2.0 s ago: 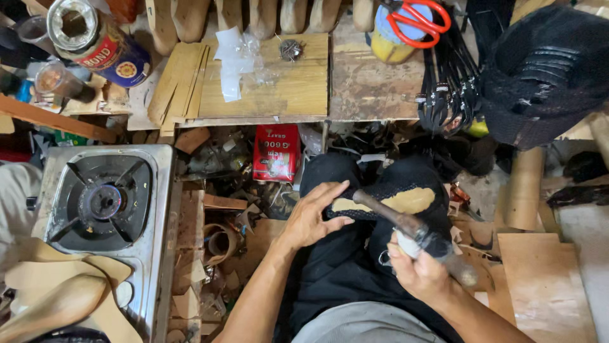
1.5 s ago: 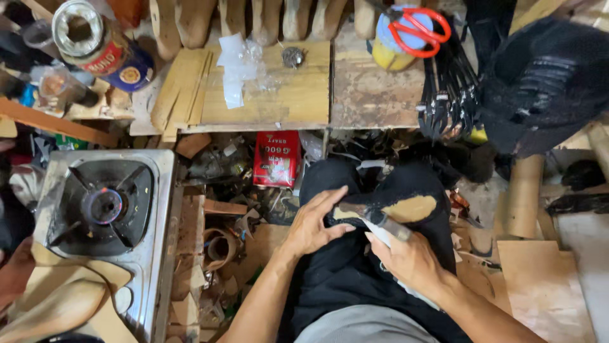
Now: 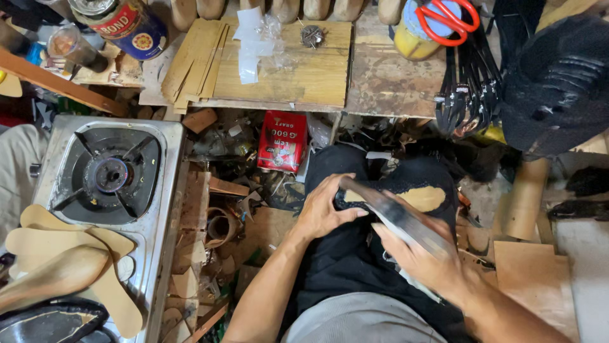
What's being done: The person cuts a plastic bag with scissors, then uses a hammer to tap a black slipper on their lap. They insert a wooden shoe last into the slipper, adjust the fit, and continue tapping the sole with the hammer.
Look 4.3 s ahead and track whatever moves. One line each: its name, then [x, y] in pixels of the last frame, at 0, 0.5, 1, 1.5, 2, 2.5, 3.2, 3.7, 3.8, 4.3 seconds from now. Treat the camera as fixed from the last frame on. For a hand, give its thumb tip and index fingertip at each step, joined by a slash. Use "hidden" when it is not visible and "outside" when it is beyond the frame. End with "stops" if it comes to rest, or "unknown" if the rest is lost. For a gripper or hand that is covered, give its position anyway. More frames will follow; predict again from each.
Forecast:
hammer with white-wrapped handle: [402, 229] [407, 240] [389, 220] [384, 209] [418, 254] [389, 221] [428, 227] [449, 175] [412, 145] [394, 104]
black mesh slipper on wooden last: [398, 198] [390, 199] [396, 199] [402, 199] [396, 196] [399, 201] [395, 199] [400, 204] [408, 223] [435, 238]
left hand: [362, 215]/[352, 175] [359, 218]/[349, 177] [359, 218]/[348, 179] [360, 214]/[352, 169] [360, 212]/[351, 172] [359, 220]/[349, 177] [356, 220]/[347, 177] [356, 223]/[353, 193] [362, 238]/[360, 205] [400, 276]/[402, 225]
right hand: [381, 234]/[384, 214] [378, 231]/[379, 210] [375, 230]/[376, 224] [376, 223]/[372, 209] [399, 250]/[410, 214] [381, 235]/[384, 221] [418, 244]/[424, 233] [436, 187]/[446, 165] [409, 160]/[418, 132] [434, 82]/[436, 80]

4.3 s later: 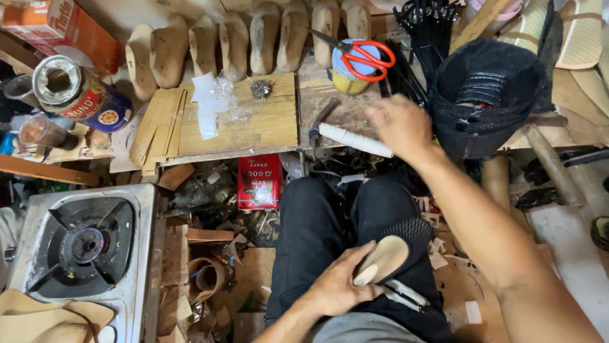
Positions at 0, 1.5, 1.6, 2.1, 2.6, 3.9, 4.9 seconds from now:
black mesh slipper on wooden last: [392, 252] [422, 222] [422, 222] [422, 222] [422, 222] [422, 222] [407, 225]
thin black strap with buckle: hidden [408, 98] [423, 78] [441, 128] [424, 186] [393, 259] [380, 252]
left hand: [377, 294]/[372, 244] [412, 104]/[410, 74] [415, 102]/[410, 76] [418, 125]/[433, 99] [395, 220]/[403, 220] [370, 264]/[371, 271] [355, 260]/[360, 259]
right hand: [370, 112]/[373, 109] [404, 80]/[400, 75] [429, 60]/[424, 52] [459, 148]/[452, 135] [413, 202]/[409, 193] [415, 280]/[412, 283] [398, 272]/[399, 272]

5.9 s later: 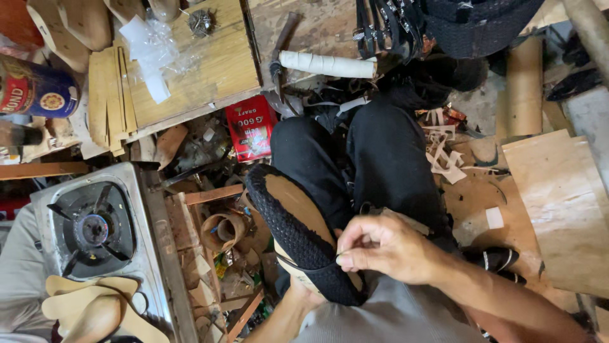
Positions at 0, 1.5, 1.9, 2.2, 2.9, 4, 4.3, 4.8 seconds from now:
black mesh slipper on wooden last: [303, 234] [290, 237] [285, 243] [284, 237] [384, 168] [392, 159] [385, 159] [298, 189]
thin black strap with buckle: [306, 268] [309, 279] [319, 289] [314, 284] [394, 169] [402, 179] [388, 198] hidden
left hand: [313, 235]/[339, 238] [310, 239]/[333, 238] [332, 254]/[343, 253] [322, 245]/[338, 247] [368, 185]/[363, 191] [370, 188]/[374, 166] [366, 204]/[357, 168] [325, 196]/[314, 137]
right hand: [345, 259]/[346, 253] [346, 275]/[354, 266] [352, 279]/[357, 273] [356, 273]/[356, 269] [410, 192]/[391, 173] [417, 195]/[399, 170] [400, 199]/[373, 188] [339, 181]/[337, 174]

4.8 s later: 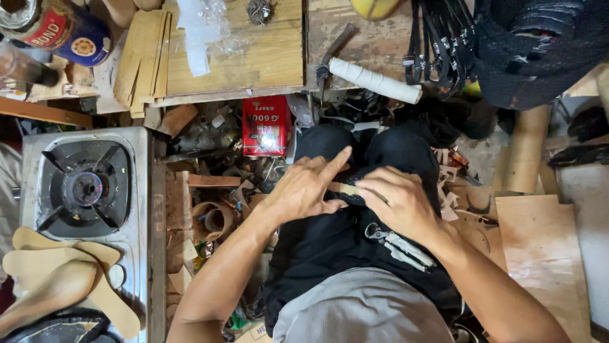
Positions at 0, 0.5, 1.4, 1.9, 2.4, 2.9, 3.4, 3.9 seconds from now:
black mesh slipper on wooden last: [360, 189] [351, 181] [348, 184] [350, 183] [344, 183] [346, 181] [372, 180] [373, 165]
left hand: [341, 206]/[346, 146] [342, 206]/[345, 138] [346, 205]/[344, 137] [345, 204]/[345, 138] [346, 200]/[351, 148] [345, 196]/[351, 163] [349, 198]/[351, 161] [350, 188]/[348, 151]
right hand: [361, 194]/[360, 187] [341, 185]/[341, 180] [343, 181]/[351, 166] [345, 167]/[349, 164] [344, 173]/[345, 170] [355, 193]/[344, 176] [372, 144]/[364, 136] [369, 97]/[373, 71]

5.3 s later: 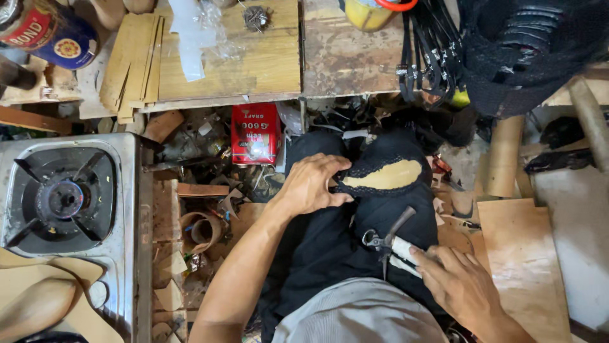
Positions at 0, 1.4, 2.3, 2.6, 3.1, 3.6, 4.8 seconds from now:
hammer with white-wrapped handle: [405, 250] [398, 244] [399, 232] [384, 212] [378, 212] [385, 213] [385, 210]
left hand: [347, 202]/[345, 165] [352, 204]/[353, 167] [349, 205]/[350, 170] [350, 201]/[352, 165] [349, 204]/[351, 166] [349, 199]/[349, 163] [151, 62]/[136, 63]
right hand: [422, 274]/[416, 251] [401, 254]/[396, 229] [378, 233]/[380, 224] [374, 219]/[381, 197] [366, 218]/[368, 208] [372, 218]/[374, 210] [367, 213]/[374, 200]

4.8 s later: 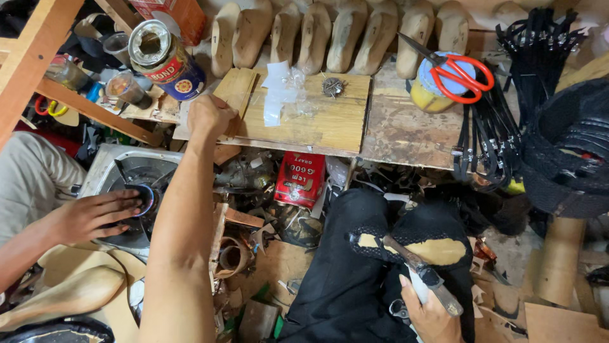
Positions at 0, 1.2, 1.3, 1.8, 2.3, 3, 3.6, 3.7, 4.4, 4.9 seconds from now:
hammer with white-wrapped handle: [422, 282] [490, 244] [489, 244] [480, 244] outside [474, 299] [430, 296] [411, 287] [394, 283] outside
left hand: [241, 107]/[229, 105] [359, 245]/[356, 211] [360, 243]/[361, 217] [372, 237]/[365, 218] [371, 235]/[366, 221] [369, 233]/[364, 218] [367, 235]/[364, 221] [368, 235]/[365, 220] [349, 226]/[370, 223] [370, 232]/[364, 218]
right hand: [403, 281]/[412, 269] [456, 252]/[470, 238] [458, 253]/[472, 237] [451, 253]/[465, 238] [465, 310]/[461, 295] [460, 306]/[474, 298] [411, 307]/[415, 301] [407, 299]/[418, 277] [386, 282]/[396, 265] [476, 324]/[471, 316]

